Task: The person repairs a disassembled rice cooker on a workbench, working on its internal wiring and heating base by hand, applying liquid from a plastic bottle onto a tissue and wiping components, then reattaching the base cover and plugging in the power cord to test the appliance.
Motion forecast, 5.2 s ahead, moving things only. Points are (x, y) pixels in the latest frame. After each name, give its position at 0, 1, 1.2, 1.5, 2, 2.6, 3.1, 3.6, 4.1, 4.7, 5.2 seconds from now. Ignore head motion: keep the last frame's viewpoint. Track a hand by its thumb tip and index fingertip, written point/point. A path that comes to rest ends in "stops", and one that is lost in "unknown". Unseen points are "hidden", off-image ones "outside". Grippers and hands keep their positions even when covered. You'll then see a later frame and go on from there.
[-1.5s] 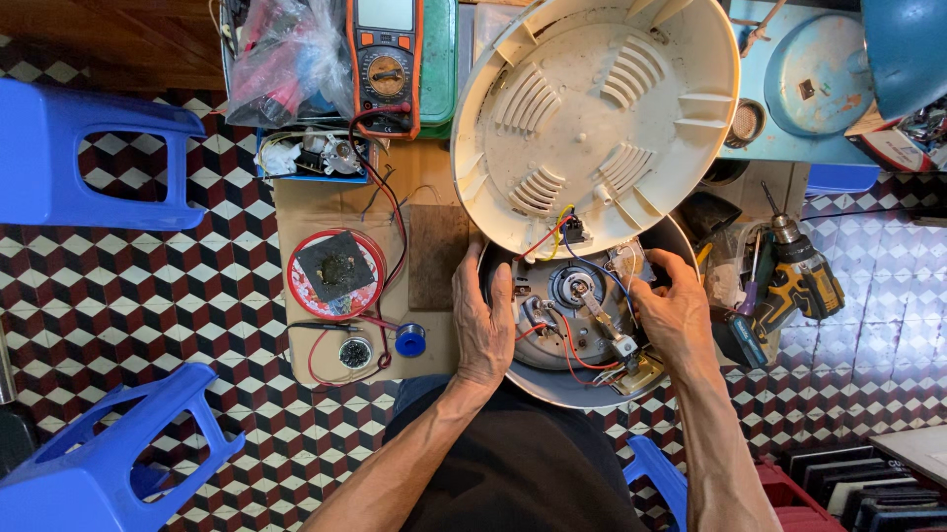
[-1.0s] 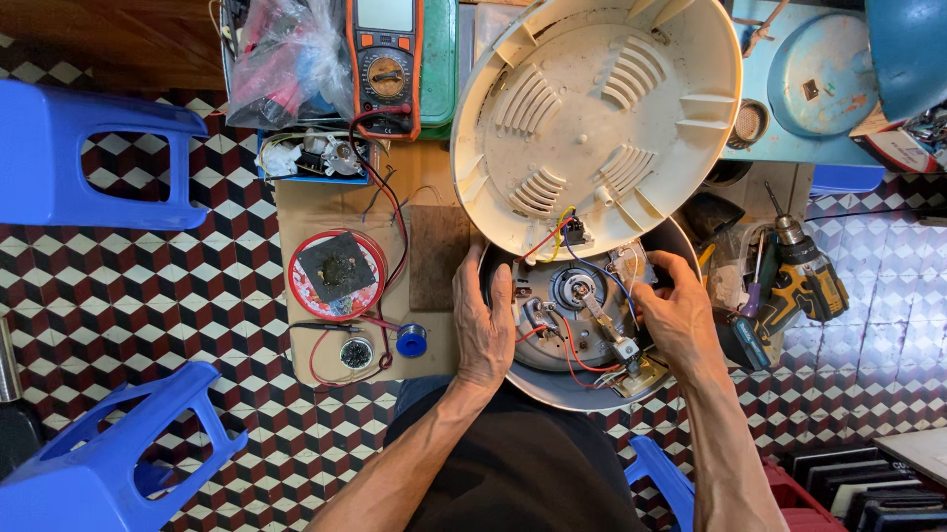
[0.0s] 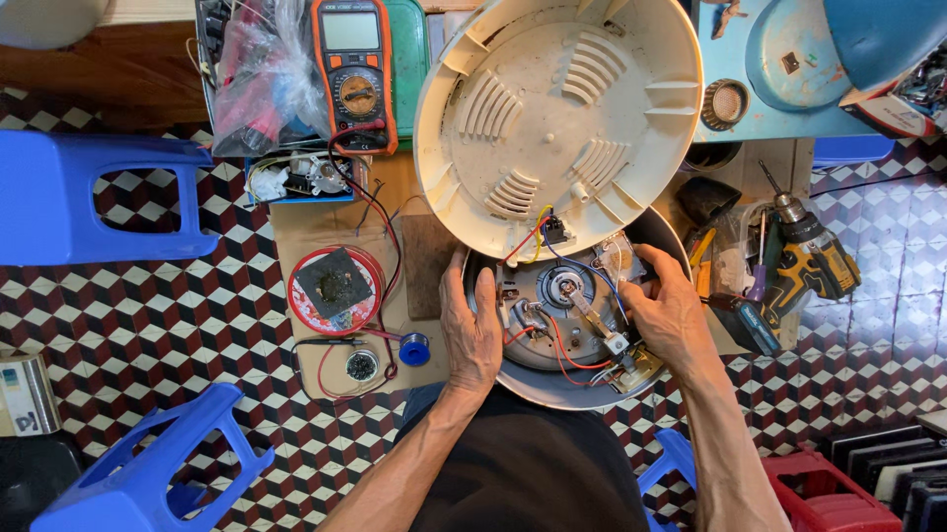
left hand: (486, 274)/(463, 248) (484, 271)/(462, 248) (491, 270)/(471, 247) (502, 272)/(480, 248) (509, 274)/(486, 246) (510, 274)/(487, 247) (510, 268)/(487, 245) (549, 286)/(540, 251) (541, 214)/(537, 245) (494, 216)/(488, 242) (499, 216)/(486, 246)
right hand: (623, 285)/(637, 252) (610, 269)/(630, 245) (609, 255)/(635, 239) (621, 247)/(645, 241) (626, 249)/(652, 242) (626, 250)/(653, 244) (630, 226)/(645, 216) (638, 248)/(661, 226) (636, 194)/(653, 173) (529, 191)/(547, 182) (525, 198)/(544, 183)

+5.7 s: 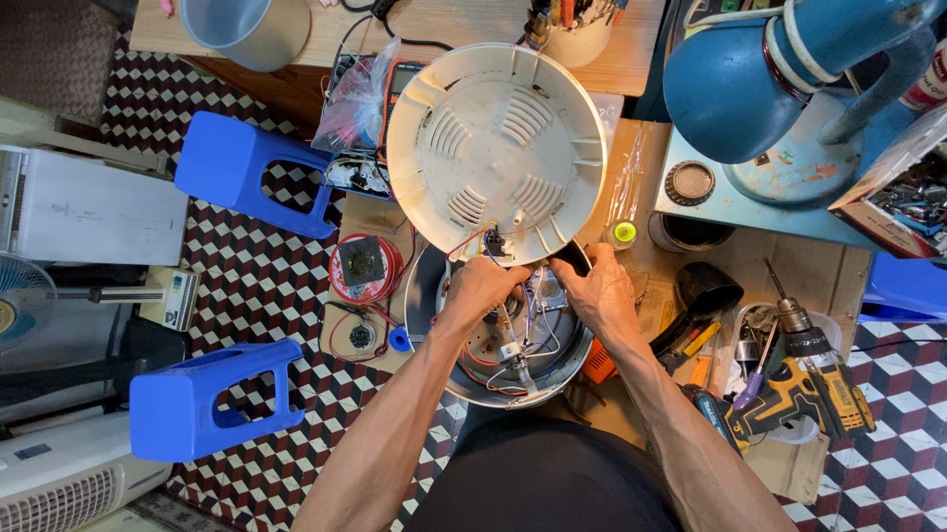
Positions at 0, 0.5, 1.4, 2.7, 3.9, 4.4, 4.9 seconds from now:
clear plastic squeeze bottle with green cap: (621, 236) (621, 236) (621, 236) (653, 322) (621, 312) (637, 311) (738, 304)
left hand: (527, 272)/(516, 295) (526, 273)/(515, 296) (405, 280)/(417, 303) (463, 288)/(427, 274) (474, 290)/(453, 273) (470, 292)/(452, 276) (446, 294)/(430, 280)
right hand: (557, 261)/(586, 259) (555, 263)/(583, 262) (655, 304)/(653, 302) (681, 348)/(699, 286) (666, 331)/(691, 283) (696, 331)/(718, 299) (720, 313)/(771, 298)

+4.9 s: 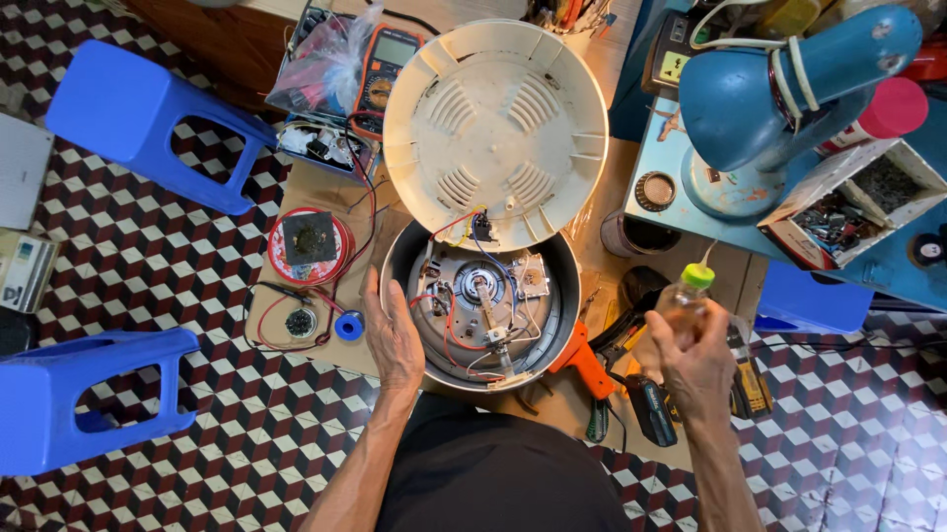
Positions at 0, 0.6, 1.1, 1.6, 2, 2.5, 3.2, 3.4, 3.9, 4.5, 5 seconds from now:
clear plastic squeeze bottle with green cap: (684, 306) (594, 242) stops
crumpled white tissue: (568, 273) (568, 273) (576, 275) (584, 276) (566, 264) (573, 265) (582, 268) (576, 265) (593, 276) hidden hidden
left hand: (394, 284)/(374, 269) (366, 298)/(344, 286) (369, 298)/(349, 286) (395, 291)/(381, 277) (426, 287)/(413, 272) (438, 282)/(425, 266) (438, 276)/(427, 261) (438, 274)/(429, 260) (442, 270)/(430, 254) (456, 265)/(441, 248) (452, 264)/(437, 248)
right hand: (649, 318)/(689, 307) (566, 242)/(595, 220) (551, 265)/(554, 261) (585, 290)/(597, 263) (563, 278)/(566, 267) (574, 272)/(573, 263) (598, 276)/(603, 267) (586, 282)/(592, 275) (601, 286)/(608, 282) (575, 251)/(583, 252) (573, 246)/(580, 249)

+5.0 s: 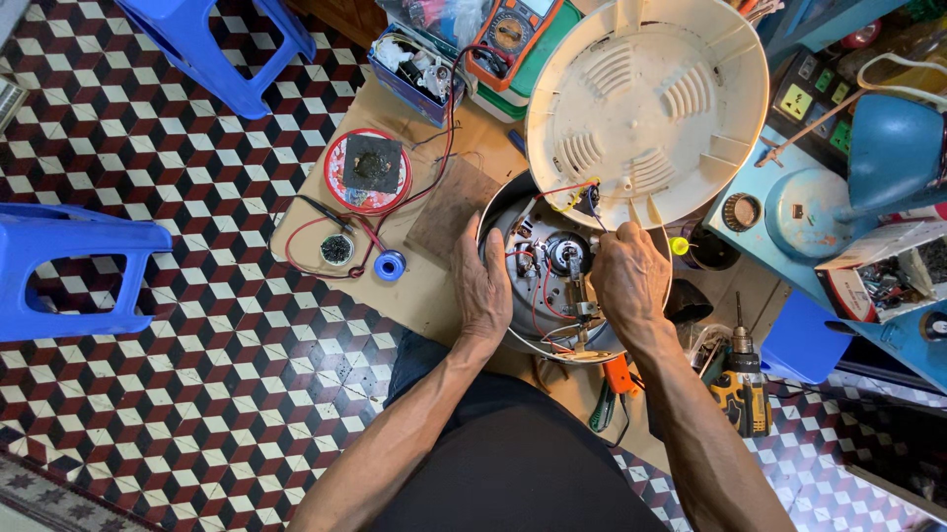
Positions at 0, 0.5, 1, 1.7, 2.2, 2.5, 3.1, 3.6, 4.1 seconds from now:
crumpled white tissue: hidden (567, 250) hidden hidden hidden hidden hidden (550, 250) (624, 269)
right hand: (607, 248)/(610, 252) (572, 265)/(576, 253) (571, 263)/(576, 257) (562, 263)/(569, 258) (557, 262)/(562, 256) (558, 262)/(565, 258) (561, 258)/(566, 249) (558, 257)/(562, 254) (618, 281)/(622, 278)

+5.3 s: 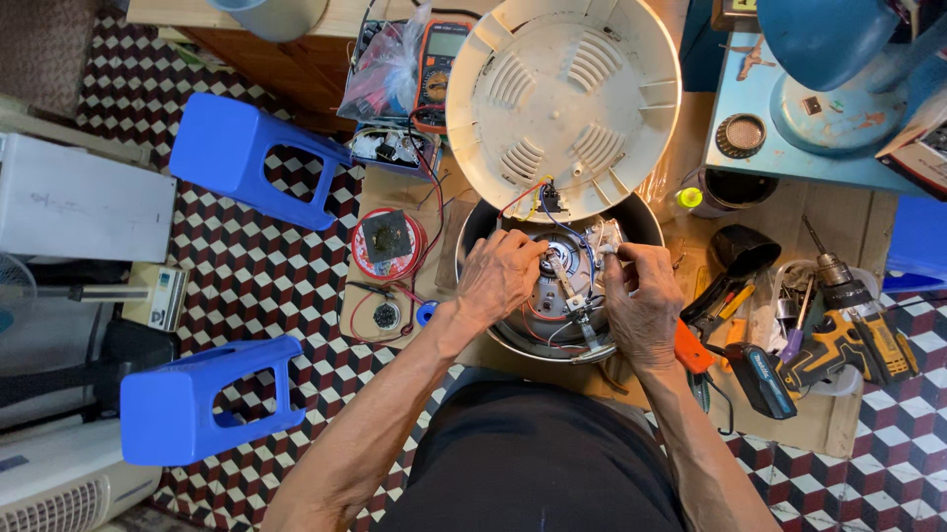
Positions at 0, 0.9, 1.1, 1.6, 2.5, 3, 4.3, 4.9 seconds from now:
clear plastic squeeze bottle with green cap: (682, 202) (682, 202) (682, 202) (682, 202) (682, 202) (682, 202) (682, 202) (672, 224)
crumpled white tissue: (608, 247) (689, 265) (689, 269) (567, 277) (680, 282) (672, 300) (593, 292) (368, 325)
left hand: (536, 263)/(543, 246) (514, 250)/(521, 239) (516, 274)/(519, 261) (505, 274)/(510, 257) (501, 257)/(505, 240) (505, 214)/(507, 201) (593, 312)/(597, 275) (374, 336)/(371, 321)
right hand: (608, 259)/(619, 251) (684, 271)/(693, 275) (682, 278)/(691, 278) (568, 291)/(577, 278) (673, 306)/(684, 299) (662, 321)/(673, 313) (608, 300)/(590, 285) (640, 225)/(687, 205)

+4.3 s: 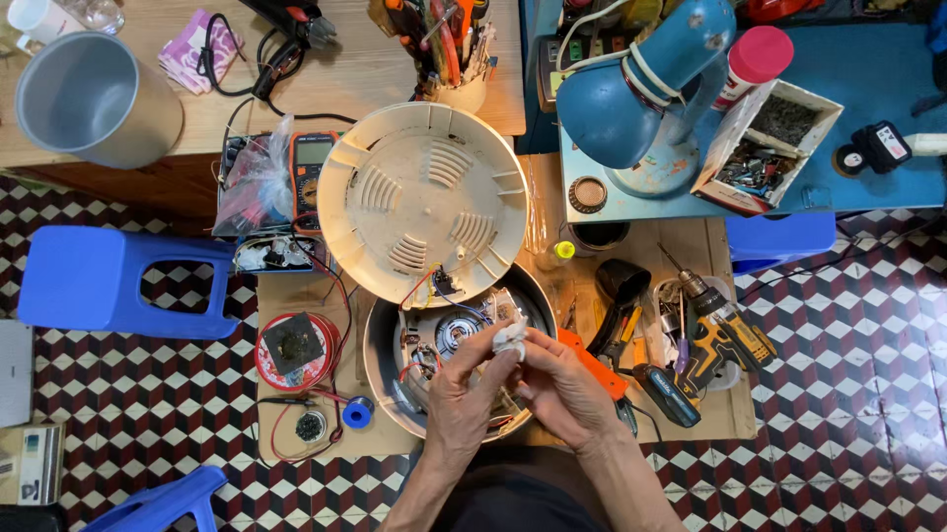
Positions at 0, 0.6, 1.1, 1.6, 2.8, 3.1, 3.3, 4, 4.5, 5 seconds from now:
clear plastic squeeze bottle with green cap: (556, 254) (566, 258) (636, 280) (527, 471) (532, 437) (539, 435) (541, 436) (536, 427) (531, 428) (525, 435)
crumpled white tissue: (511, 340) (297, 431) (354, 414) (367, 342) (363, 350) (363, 351) (362, 350) (361, 351) stops
left hand: (514, 361)/(510, 324) (306, 442)/(300, 425) (347, 421)/(348, 403) (370, 350)/(372, 346) (365, 354)/(365, 338) (368, 354)/(366, 338) (365, 354)/(363, 338) (365, 354)/(363, 338) (360, 354)/(360, 339) (355, 355)/(357, 340)
right hand: (526, 344)/(508, 333) (542, 262)/(576, 236) (624, 285)/(640, 271) (549, 459)/(544, 445) (550, 403)/(557, 445) (559, 399)/(562, 445) (562, 400)/(566, 446) (557, 387)/(560, 434) (553, 391)/(554, 434) (548, 397)/(551, 423)

